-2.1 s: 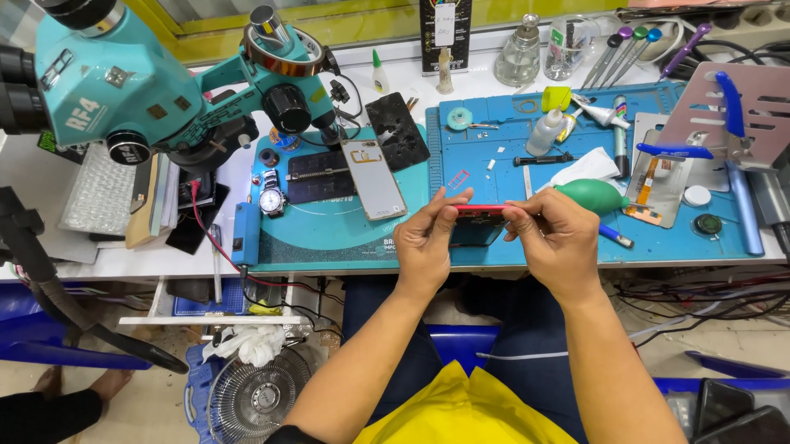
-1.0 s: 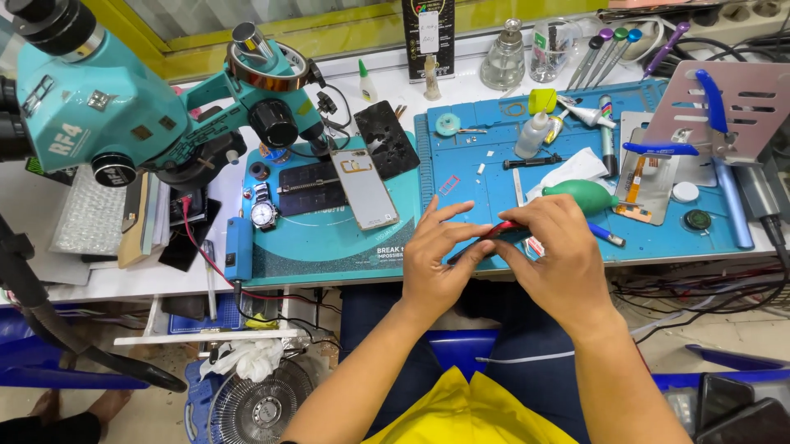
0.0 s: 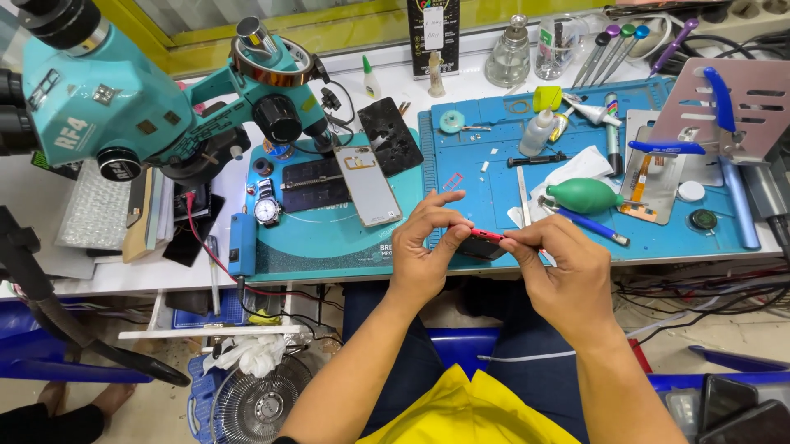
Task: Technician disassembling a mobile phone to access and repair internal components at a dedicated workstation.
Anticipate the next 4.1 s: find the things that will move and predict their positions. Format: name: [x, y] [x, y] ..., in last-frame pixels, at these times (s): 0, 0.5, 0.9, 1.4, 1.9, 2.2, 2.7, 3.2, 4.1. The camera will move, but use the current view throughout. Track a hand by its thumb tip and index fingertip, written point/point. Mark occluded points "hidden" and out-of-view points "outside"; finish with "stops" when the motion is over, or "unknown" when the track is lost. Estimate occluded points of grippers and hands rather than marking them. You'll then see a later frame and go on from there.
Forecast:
red phone with open back: [485, 242] [498, 243] [520, 272] [501, 257] [500, 249] [487, 258] [436, 234] [413, 212] [488, 221]
small red SIM tray: [453, 183] [453, 183] [453, 183] [453, 183] [453, 183] [453, 183] [453, 183] [470, 191] [509, 211]
left hand: [470, 226]/[471, 224] [459, 234]/[463, 216] [484, 251]/[492, 244] [485, 243]/[490, 243] [453, 264]/[455, 198] [477, 244]/[488, 218] [449, 235]/[420, 230] [409, 222]/[384, 200] [466, 223]/[472, 218]
right hand: [506, 236]/[506, 240] [547, 265]/[543, 261] [531, 292]/[547, 263] [503, 256]/[506, 257] [535, 239]/[524, 242] [493, 245]/[493, 245] [469, 257]/[469, 251] [450, 185]/[463, 173] [515, 203]/[513, 199]

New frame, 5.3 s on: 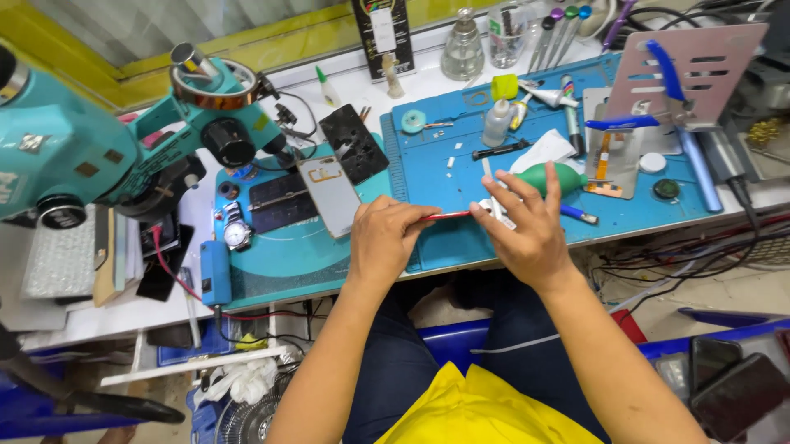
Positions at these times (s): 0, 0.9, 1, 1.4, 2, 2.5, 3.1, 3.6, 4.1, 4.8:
red phone with open back: [452, 216] [392, 195] [372, 201] [368, 200] [386, 189] [395, 188] [397, 192] [398, 193] [398, 194] [407, 195]
silver screwdriver with red cap: hidden [529, 207] [525, 208] [547, 196] [453, 188] [483, 174] [455, 194] [449, 193] [446, 196] [453, 191]
left hand: [433, 220]/[436, 214] [365, 193]/[397, 181] [353, 193]/[389, 178] [340, 194]/[380, 168] [373, 195]/[338, 172] [413, 204]/[401, 178] [408, 201]/[413, 199] [398, 196]/[409, 201] [403, 199]/[409, 201] [405, 200]/[419, 206]
right hand: [484, 212]/[468, 207] [528, 216]/[534, 209] [532, 225]/[542, 218] [543, 193]/[546, 190] [465, 179]/[460, 179] [508, 163]/[504, 156] [478, 180]/[476, 171] [476, 178]/[471, 170] [463, 181]/[466, 183] [470, 178]/[474, 162]

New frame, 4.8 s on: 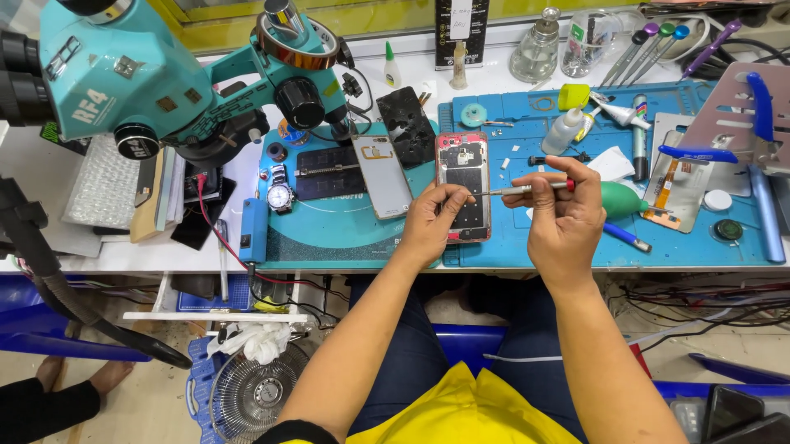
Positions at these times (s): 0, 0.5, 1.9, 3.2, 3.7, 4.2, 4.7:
red phone with open back: [463, 186] [465, 191] [473, 195] [467, 197] [421, 173] [430, 174] [453, 181]
silver screwdriver with red cap: [528, 189] [526, 190] [508, 157] [506, 158] [512, 191] [520, 185] [534, 179]
left hand: [461, 191]/[472, 200] [474, 199]/[478, 203] [472, 211]/[448, 148] [466, 212]/[440, 153] [418, 184]/[372, 150] [432, 183]/[414, 153] [472, 196]/[467, 180]
right hand: [543, 180]/[550, 164] [529, 178]/[545, 160] [503, 156]/[518, 116] [495, 153]/[509, 121] [526, 181]/[528, 165] [537, 176]/[541, 160] [555, 171]/[566, 151]

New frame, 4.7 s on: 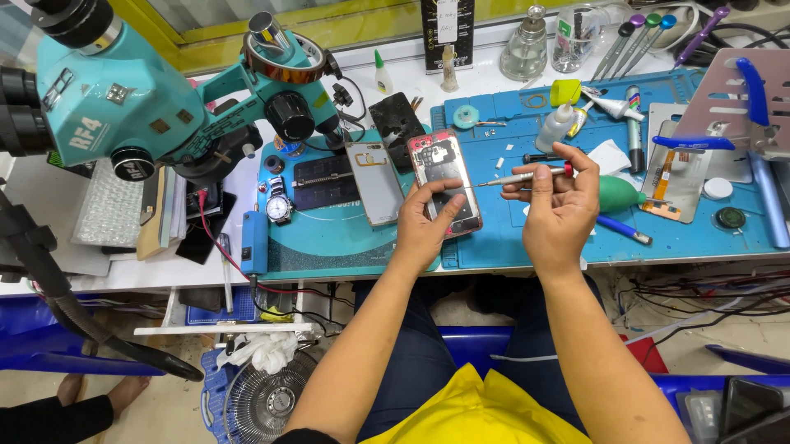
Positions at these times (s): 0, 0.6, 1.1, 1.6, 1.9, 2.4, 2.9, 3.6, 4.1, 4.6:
red phone with open back: [446, 184] [448, 186] [454, 187] [447, 184] [447, 183] [477, 191] [472, 196] stops
silver screwdriver with red cap: [525, 178] [519, 180] [513, 185] [494, 210] [488, 209] [510, 219] [496, 220] [479, 225] [477, 218] [551, 234]
left hand: [465, 197]/[460, 182] [451, 191]/[463, 194] [465, 199]/[472, 196] [439, 186]/[453, 163] [443, 187]/[452, 164] [472, 201]/[474, 157] [472, 209]/[462, 173] [466, 230]/[463, 235] [472, 245]/[475, 235] [465, 253]/[473, 244]
right hand: [545, 169]/[555, 148] [536, 171]/[545, 151] [521, 172]/[536, 147] [499, 202]/[506, 179] [490, 206]/[488, 180] [509, 207]/[516, 181] [494, 214]/[487, 186] [484, 213]/[484, 186] [481, 219]/[473, 197] [569, 237]/[563, 228]

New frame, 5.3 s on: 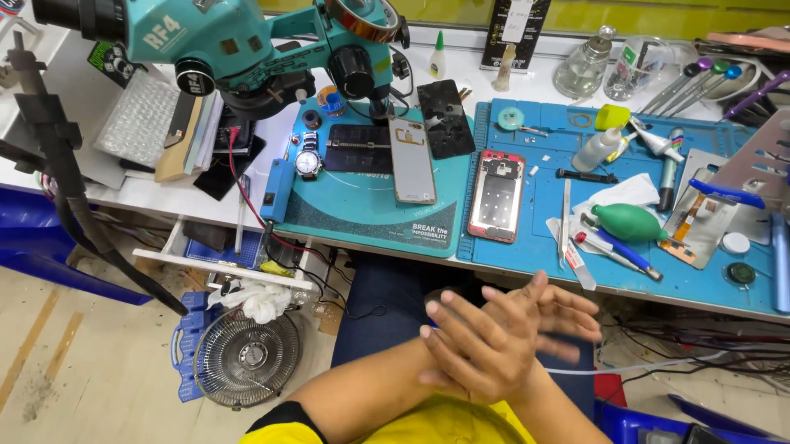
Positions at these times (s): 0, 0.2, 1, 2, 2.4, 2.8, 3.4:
blue corded rotary tool: [278, 190] [278, 190] [278, 190] [278, 190] [282, 178] [251, 236] [547, 247]
white desk drawer: [235, 253] [235, 253] [235, 253] [211, 265] [233, 276] stops
left hand: [545, 269]/[596, 310] [464, 254]/[547, 271] [507, 344]/[467, 341] [318, 294]/[287, 299] [293, 190]/[266, 175] [262, 238]/[238, 227] [420, 185]/[393, 166]
right hand: [422, 385]/[424, 335] [480, 355]/[489, 300] [562, 305]/[572, 294] [449, 347]/[465, 348] [452, 341]/[445, 329] [445, 344]/[439, 336] [583, 231]/[551, 211]

